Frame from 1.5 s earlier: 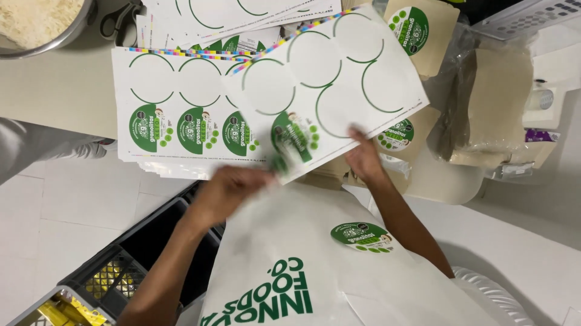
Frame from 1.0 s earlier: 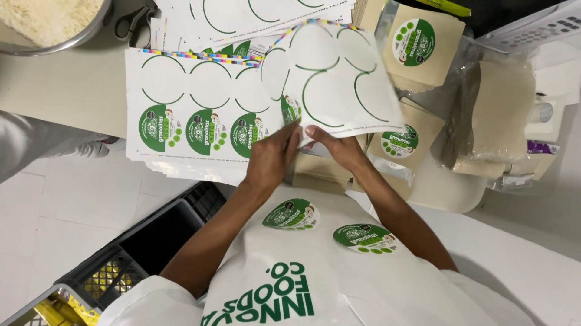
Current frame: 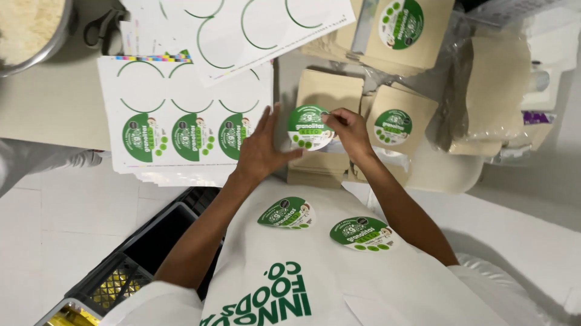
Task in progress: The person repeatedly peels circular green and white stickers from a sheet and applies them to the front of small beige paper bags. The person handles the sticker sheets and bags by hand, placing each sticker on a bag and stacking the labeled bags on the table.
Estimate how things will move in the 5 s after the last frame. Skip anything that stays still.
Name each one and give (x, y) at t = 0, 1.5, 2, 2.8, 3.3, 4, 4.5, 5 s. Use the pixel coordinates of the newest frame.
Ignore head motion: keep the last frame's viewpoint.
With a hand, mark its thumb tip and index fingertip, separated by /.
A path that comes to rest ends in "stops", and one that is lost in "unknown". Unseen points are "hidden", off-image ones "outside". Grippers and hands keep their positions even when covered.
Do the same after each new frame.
round green and white sticker: (361, 234) (361, 234) (361, 234) (361, 234) (361, 234) (368, 180) (329, 122) (325, 117)
round green and white sticker: (286, 213) (286, 213) (303, 184) (324, 113) (326, 114) (399, 129) (402, 124) (402, 124)
round green and white sticker: (310, 128) (379, 116) (401, 119) (401, 119) (401, 119) hidden hidden hidden
small beige paper bag: (327, 113) (377, 120) (403, 123) (403, 123) (403, 123) hidden hidden hidden
small beige paper bag: hidden (333, 111) (333, 111) (333, 111) (335, 116) (404, 130) stops
left hand: (304, 151)/(280, 104) (318, 90)/(311, 80) (302, 91)/(299, 94) (314, 103)/(303, 98) (320, 83)/(316, 72) (376, 157)/(376, 147) (319, 111)/(311, 115) (313, 111)/(304, 102)
right hand: (322, 116)/(325, 120) (403, 124)/(405, 120) (317, 168)/(313, 166) (342, 101)/(354, 104) (344, 134)/(358, 111) (404, 130)/(409, 129) (345, 116)/(348, 119) (341, 110)/(355, 110)

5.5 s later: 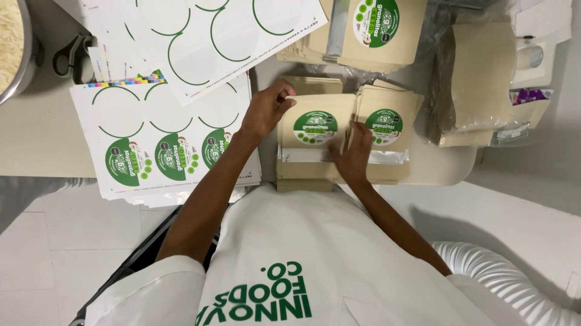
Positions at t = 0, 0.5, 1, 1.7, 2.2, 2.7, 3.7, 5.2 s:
white sticker sheet: (231, 38) (217, 18) (203, 32) (203, 32) (203, 32) (203, 32) (203, 32) hidden
white sticker sheet: (165, 134) (165, 134) (165, 134) (193, 147) (187, 148) (235, 136) (260, 112) (213, 40)
round green and white sticker: (315, 128) (399, 123) stops
round green and white sticker: (218, 149) (218, 149) (218, 149) (238, 155) (239, 146) (342, 198) (353, 222) (353, 222)
round green and white sticker: (177, 157) (177, 157) (177, 157) (196, 174) (197, 171) (253, 148) (270, 188) (283, 202)
round green and white sticker: (129, 162) (129, 162) (129, 162) (156, 173) (155, 175) (217, 177) (250, 160) (302, 115)
small beige paper bag: (314, 136) (397, 129) (396, 135) stops
left hand: (294, 101)/(293, 93) (227, 37)/(222, 14) (247, 197)/(254, 167) (254, 174)/(251, 162) (226, 161)/(228, 157) (323, 227)/(330, 228) (244, 219)/(253, 213) (278, 147)/(256, 111)
right hand: (333, 143)/(353, 121) (418, 138)/(419, 137) (378, 125)/(384, 118) (251, 170)/(248, 164) (250, 161)/(258, 159) (272, 156)/(280, 152) (298, 142)/(295, 136) (311, 109)/(315, 110)

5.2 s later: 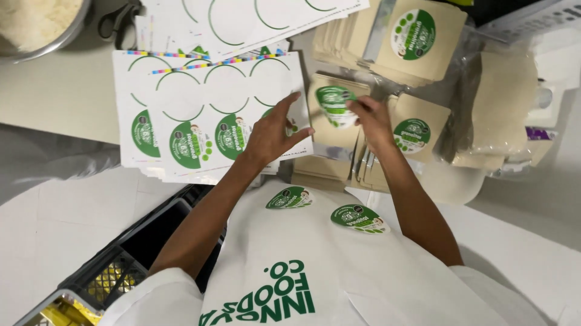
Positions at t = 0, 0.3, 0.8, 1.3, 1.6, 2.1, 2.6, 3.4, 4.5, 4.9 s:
round green and white sticker: (359, 218) (359, 218) (359, 218) (359, 218) (359, 218) (359, 218) (359, 218) (359, 218) (378, 206) (342, 124)
round green and white sticker: (290, 198) (290, 198) (290, 198) (290, 198) (290, 198) (290, 198) (332, 132) (400, 133) stops
round green and white sticker: (337, 106) (359, 121) (339, 121) (339, 116) (346, 123) (401, 129) (401, 129) (401, 129) hidden hidden
small beige paper bag: (332, 129) (332, 129) (332, 129) (332, 129) (347, 130) (399, 136) (399, 136) (399, 136) hidden hidden
left hand: (313, 131)/(297, 93) (316, 137)/(305, 130) (324, 114)/(318, 113) (316, 94)/(327, 77) (335, 91)/(335, 84) (289, 133)/(283, 131) (331, 115)/(321, 122) (315, 92)/(322, 79) (344, 196)/(342, 195) (334, 107)/(328, 113)
right hand: (346, 102)/(348, 104) (372, 120)/(372, 123) (350, 121)/(351, 123) (319, 143)/(317, 123) (356, 140)/(373, 127) (332, 163)/(327, 158) (354, 116)/(354, 121) (325, 148)/(322, 129) (384, 191)/(383, 192) (356, 115)/(358, 119)

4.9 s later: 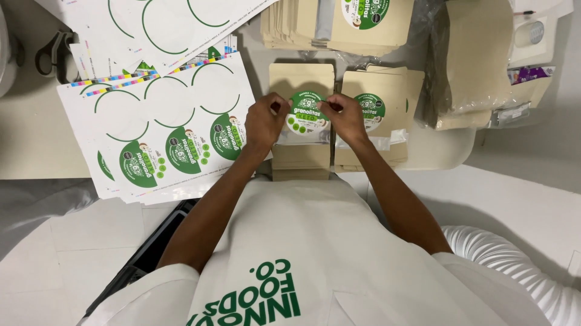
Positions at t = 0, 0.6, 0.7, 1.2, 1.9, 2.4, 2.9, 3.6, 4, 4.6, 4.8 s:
white sticker sheet: (172, 125) (172, 125) (172, 125) (172, 125) (192, 134) (211, 123) (242, 115) (294, 84) (269, 81) (208, 38) (169, 32)
round green and white sticker: (307, 113) (300, 105) (300, 105) (311, 109) (374, 108) stops
round green and white sticker: (229, 136) (229, 136) (229, 136) (229, 136) (244, 135) (229, 127) (342, 203) stops
round green and white sticker: (187, 149) (187, 149) (187, 149) (187, 149) (204, 153) (229, 156) (263, 120) (270, 148) (286, 196) stops
round green and white sticker: (143, 164) (143, 164) (143, 164) (143, 164) (160, 174) (172, 175) (219, 162) (279, 134) (258, 123) (82, 114) (174, 102)
small beige paper bag: (301, 115) (301, 115) (301, 115) (309, 114) (374, 113) stops
left hand: (290, 100)/(287, 107) (280, 91)/(274, 74) (275, 86)/(273, 67) (277, 103)/(266, 80) (273, 158)/(263, 142) (196, 140)/(197, 135) (313, 196)/(318, 177) (249, 196)/(259, 184) (270, 144)/(266, 132) (53, 126)/(71, 116) (171, 135)/(151, 110)
right hand: (317, 103)/(321, 106) (304, 100)/(312, 84) (286, 124)/(283, 104) (342, 117)/(340, 117) (270, 142)/(264, 137) (290, 148)/(286, 140) (285, 138)/(281, 137) (319, 126)/(315, 119) (275, 128)/(271, 111) (227, 72)/(230, 65) (213, 55)/(213, 89)

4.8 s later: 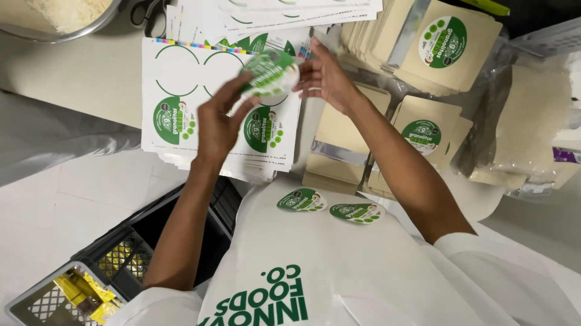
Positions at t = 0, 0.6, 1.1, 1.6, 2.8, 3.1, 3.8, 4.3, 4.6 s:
round green and white sticker: (356, 213) (356, 213) (356, 213) (356, 213) (356, 213) (356, 213) (356, 213) (372, 222) (384, 153)
round green and white sticker: (301, 200) (301, 200) (301, 200) (301, 200) (351, 127) (350, 125) (380, 125) (432, 141) (432, 141)
round green and white sticker: (271, 74) (353, 130) (351, 125) (361, 128) hidden hidden hidden hidden hidden
small beige paper bag: (345, 136) (345, 136) (345, 136) (356, 134) (433, 147) (433, 147) (433, 147) hidden hidden
small beige paper bag: hidden hidden hidden hidden (354, 130) (354, 130) (381, 130) (429, 148) (429, 148)
left hand: (258, 103)/(250, 74) (340, 118)/(332, 124) (332, 97)/(340, 81) (355, 89)/(349, 86) (348, 118)/(338, 121) (343, 119)/(334, 117) (366, 87)/(358, 84) (351, 199)/(354, 197) (348, 118)/(356, 140)
right hand: (315, 44)/(296, 75) (367, 129)/(368, 133) (367, 125)/(371, 116) (386, 138)/(383, 140) (371, 122)/(370, 124) (374, 118)/(381, 126) (395, 137)/(399, 131) (377, 214)/(378, 216) (398, 144)/(399, 146)

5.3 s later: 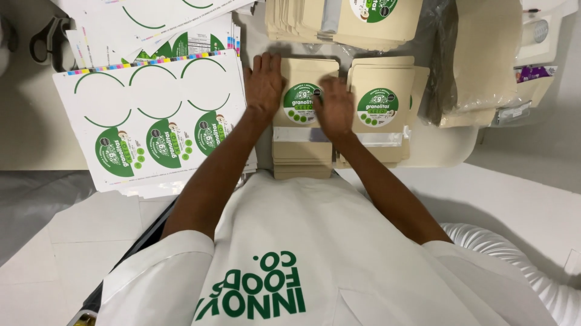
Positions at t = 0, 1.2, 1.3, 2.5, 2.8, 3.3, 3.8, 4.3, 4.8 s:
white sticker sheet: (154, 118) (183, 123) (185, 126) (251, 105) (255, 105) (256, 103) (268, 90) (273, 90) (269, 71)
round green and white sticker: (212, 133) (242, 133) (241, 133) (361, 213) (313, 160) (350, 234) stops
round green and white sticker: (169, 143) (196, 149) (199, 150) (262, 132) (262, 128) (262, 130) (279, 113) (221, 106) (273, 225)
round green and white sticker: (120, 151) (151, 164) (153, 165) (224, 161) (226, 163) (226, 164) (236, 144) (231, 155) (240, 122)
left hand: (277, 81)/(277, 59) (270, 159)/(272, 152) (273, 157)/(268, 141) (334, 223)/(344, 206) (301, 159)/(304, 149) (283, 146)/(275, 133) (208, 139)/(215, 142) (189, 108)/(190, 103) (261, 148)/(248, 132)
right hand: (312, 92)/(320, 83) (282, 138)/(275, 147) (273, 141)/(263, 137) (290, 133)/(302, 115) (295, 133)/(297, 123) (286, 138)/(285, 122) (311, 126)/(310, 112) (308, 127)/(308, 114) (277, 134)/(273, 121)

